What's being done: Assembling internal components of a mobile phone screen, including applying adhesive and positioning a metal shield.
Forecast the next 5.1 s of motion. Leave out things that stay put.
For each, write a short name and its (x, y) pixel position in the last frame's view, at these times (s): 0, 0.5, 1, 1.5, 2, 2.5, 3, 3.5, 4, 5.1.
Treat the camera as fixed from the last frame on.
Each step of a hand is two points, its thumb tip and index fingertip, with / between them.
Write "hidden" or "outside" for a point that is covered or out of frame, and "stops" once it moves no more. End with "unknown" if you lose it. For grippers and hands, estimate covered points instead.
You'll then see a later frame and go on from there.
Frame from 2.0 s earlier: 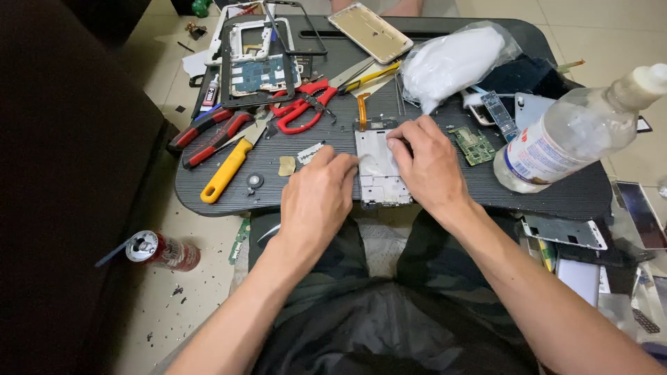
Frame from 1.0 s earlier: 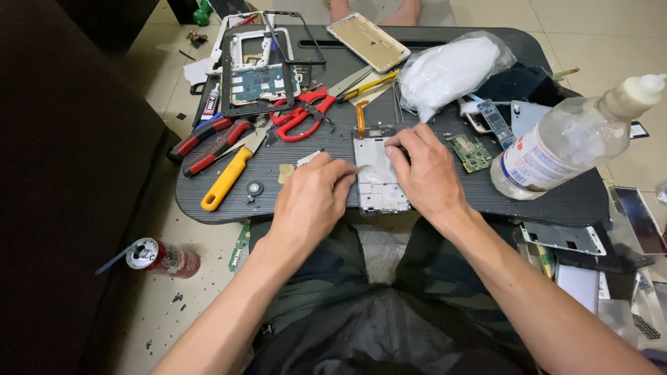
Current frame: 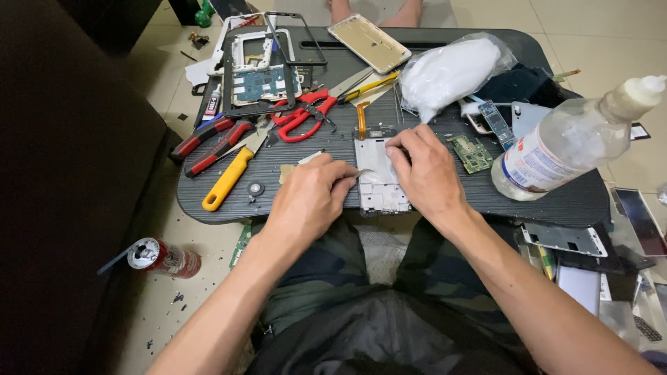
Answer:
curved metal tweezers: (345, 178) (345, 176) (345, 178) (333, 169) (338, 175) (346, 175) (350, 184) (350, 175) (348, 175) (352, 179)
small grey cotton wad: hidden hidden hidden (375, 160) (369, 165) (372, 165) (373, 175) (372, 165) (372, 166) (377, 170)
left hand: (348, 179)/(354, 175) (347, 178)/(354, 175) (349, 180)/(354, 177) (343, 170)/(344, 161) (350, 174)/(350, 166) (354, 177)/(357, 174) (354, 188)/(357, 185) (353, 179)/(357, 178) (352, 177)/(355, 175) (358, 184)/(360, 181)
right hand: (392, 151)/(389, 148) (392, 150)/(389, 148) (393, 149)/(390, 147) (384, 166)/(377, 155) (395, 157)/(388, 144) (395, 151)/(387, 129) stops

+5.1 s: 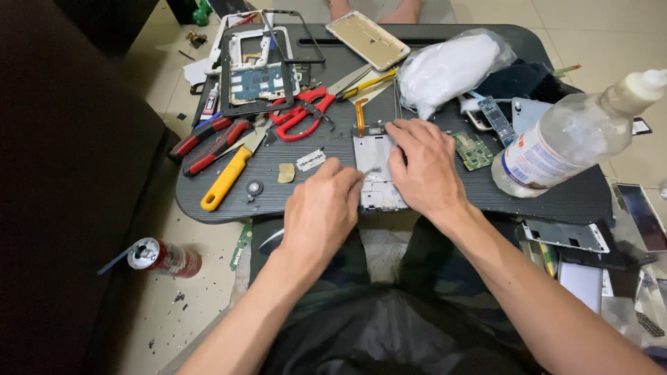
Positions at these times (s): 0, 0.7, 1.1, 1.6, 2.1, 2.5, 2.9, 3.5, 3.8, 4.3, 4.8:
curved metal tweezers: (351, 179) (349, 170) (346, 161) (349, 170) (348, 168) (348, 166) (347, 164) (349, 173) (340, 173) stops
small grey cotton wad: (376, 170) (373, 161) (369, 151) (374, 161) (372, 163) (372, 163) (370, 155) (374, 165) (373, 160) (382, 153) (378, 160)
left hand: (357, 184)/(359, 181) (354, 173)/(356, 172) (352, 164)/(354, 163) (356, 172)/(358, 171) (352, 177)/(355, 178) (353, 174)/(355, 177) (350, 165)/(352, 167) (355, 175)/(354, 175) (351, 170)/(352, 164) (350, 170)/(348, 161) (352, 168)/(349, 158)
right hand: (395, 149)/(387, 127) (396, 150)/(386, 128) (394, 150)/(385, 129) (395, 149)/(386, 128) (395, 149)/(385, 128) (394, 150)/(386, 129) (396, 150)/(386, 129) (397, 148)/(389, 130) (373, 164)/(377, 137) (389, 157)/(380, 148) (383, 165)/(379, 158)

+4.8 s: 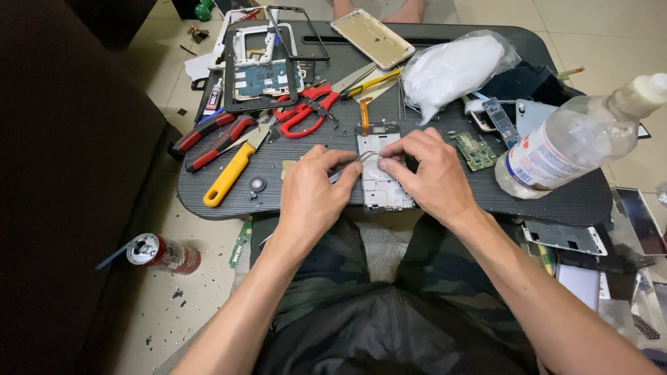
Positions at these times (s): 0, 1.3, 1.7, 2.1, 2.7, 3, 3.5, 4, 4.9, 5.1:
curved metal tweezers: (342, 166) hidden hidden hidden hidden hidden hidden (353, 164) (348, 154) (355, 174)
left hand: (355, 165)/(352, 155) (363, 173)/(354, 170) (369, 190)/(354, 178) (371, 185)/(357, 173) (371, 190)/(353, 173) (367, 185)/(354, 169) (370, 192)/(355, 176) (358, 166)/(355, 164) (356, 173)/(356, 176) (359, 178)/(358, 182)
right hand: (386, 163)/(381, 155) (359, 194)/(381, 128) stops

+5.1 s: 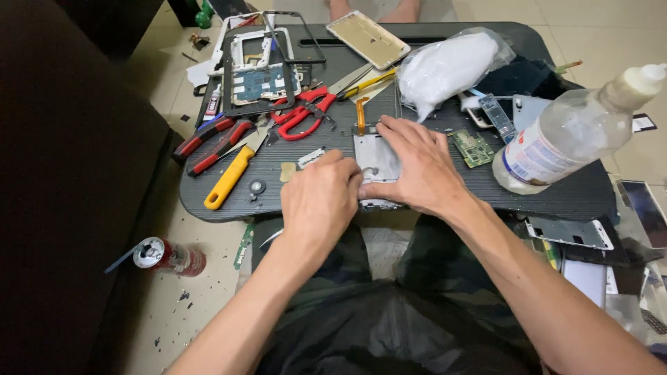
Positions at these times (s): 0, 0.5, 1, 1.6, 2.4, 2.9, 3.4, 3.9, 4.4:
curved metal tweezers: (349, 178) hidden hidden hidden (327, 165) (339, 172) (341, 167) (337, 167) (335, 168)
small grey cotton wad: (373, 171) (366, 164) (362, 162) (367, 178) (384, 147) stops
left hand: (354, 182)/(353, 186) (349, 176)/(347, 183) (341, 170)/(339, 177) (344, 182)/(340, 188) (342, 165)/(341, 158) (347, 171)/(350, 162) (346, 168)/(355, 160) (345, 166)/(353, 158) (341, 169)/(342, 150)

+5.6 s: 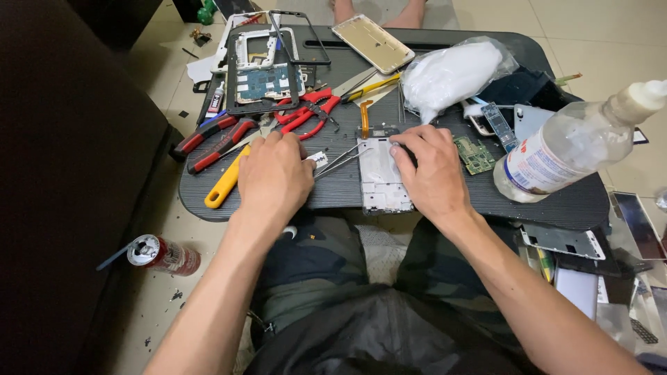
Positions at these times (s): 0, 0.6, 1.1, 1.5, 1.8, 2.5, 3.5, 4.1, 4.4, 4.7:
curved metal tweezers: (338, 162) (327, 154) (317, 146) stops
yellow-handled knife: (238, 165) (238, 165) (238, 165) (238, 165) (243, 159) (328, 169) (323, 178) stops
double-edge razor blade: (316, 159) (376, 161) (366, 149) (326, 159) stops
small tan square piece: hidden (291, 172) (275, 155) stops
left hand: (310, 164)/(300, 159) (367, 166)/(371, 160) (364, 156)/(365, 151) (309, 145)/(301, 132) (254, 160)/(246, 146) (342, 160)/(338, 166) (353, 165)/(340, 169) stops

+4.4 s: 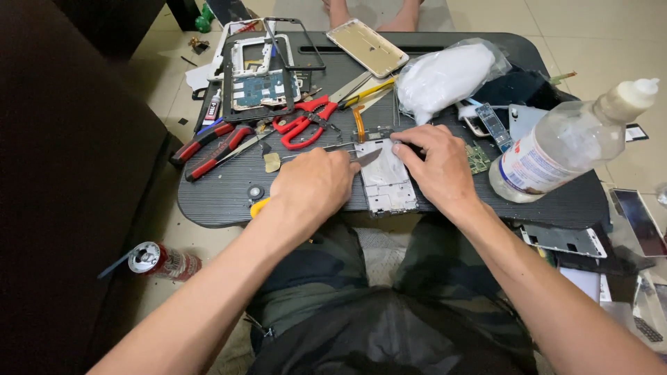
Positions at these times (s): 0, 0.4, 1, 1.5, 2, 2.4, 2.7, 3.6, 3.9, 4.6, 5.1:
yellow-handled knife: (318, 182) (318, 182) (320, 189) (317, 190) (320, 199) (319, 201) (325, 208) (321, 202) (320, 202) (334, 189) (337, 168)
left hand: (347, 166)/(337, 170) (346, 166)/(336, 171) (336, 167)/(333, 180) (343, 173)/(332, 179) (356, 182)/(340, 189) (353, 183)/(336, 187) (356, 187)/(340, 193) (354, 182)/(337, 191) (355, 183)/(338, 190) (359, 177)/(345, 182) (352, 167)/(353, 158)

